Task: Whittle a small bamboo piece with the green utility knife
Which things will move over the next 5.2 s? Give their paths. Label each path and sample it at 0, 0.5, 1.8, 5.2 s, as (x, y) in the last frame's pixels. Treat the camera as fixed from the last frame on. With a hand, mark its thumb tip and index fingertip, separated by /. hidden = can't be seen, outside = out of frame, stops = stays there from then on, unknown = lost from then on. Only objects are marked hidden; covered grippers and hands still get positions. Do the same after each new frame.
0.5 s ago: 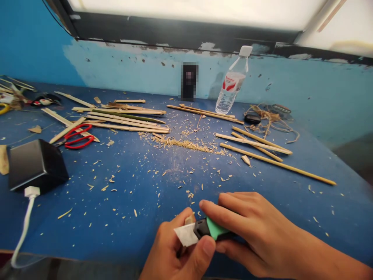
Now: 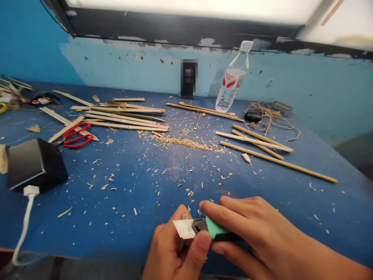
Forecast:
green and black utility knife: (210, 228) (208, 221) (215, 216) (211, 231)
flat pointed bamboo strip: (187, 218) (181, 230) (187, 224) hidden
left hand: (208, 232)/(202, 244) (199, 216)/(204, 227) (207, 218)/(203, 234) unknown
right hand: (225, 249)/(205, 216) (220, 243)/(205, 204) (217, 230)/(204, 196) (217, 247)/(202, 208)

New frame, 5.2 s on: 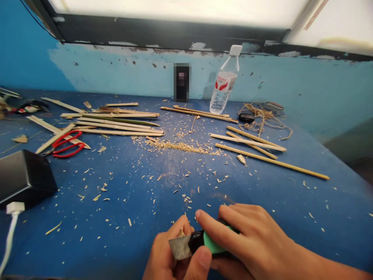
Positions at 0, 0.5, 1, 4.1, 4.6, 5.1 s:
green and black utility knife: (207, 241) (211, 244) (224, 209) (208, 255) (213, 233) (221, 205)
flat pointed bamboo strip: hidden hidden (182, 251) hidden hidden (178, 264)
right hand: (214, 259)/(199, 216) (217, 268)/(202, 219) (226, 219)/(213, 188) outside/(202, 235) (213, 247)/(205, 216) (219, 216)/(212, 195)

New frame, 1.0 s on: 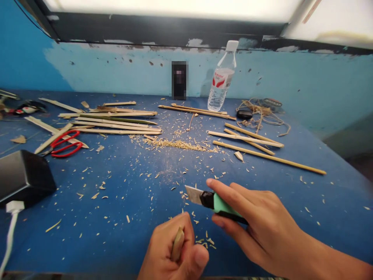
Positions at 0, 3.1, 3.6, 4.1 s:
green and black utility knife: (219, 204) (203, 249) (208, 228) (217, 200)
flat pointed bamboo strip: (178, 245) hidden hidden (173, 257)
right hand: (221, 214)/(208, 184) (207, 274)/(197, 230) (207, 241)/(200, 211) (215, 211)/(208, 191)

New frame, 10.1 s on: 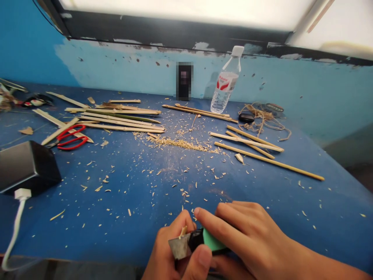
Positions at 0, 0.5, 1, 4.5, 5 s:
green and black utility knife: (207, 240) (208, 235) (216, 214) (212, 235) (212, 236)
right hand: (210, 263)/(196, 216) (217, 259)/(203, 212) (217, 227)/(206, 194) (217, 263)/(202, 217) (212, 263)/(205, 212)

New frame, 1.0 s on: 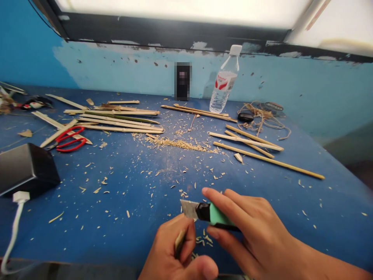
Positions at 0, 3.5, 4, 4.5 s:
green and black utility knife: (214, 215) (210, 237) (209, 238) (222, 197)
right hand: (215, 229)/(204, 195) (214, 265)/(201, 218) (210, 265)/(203, 213) (219, 208)/(214, 182)

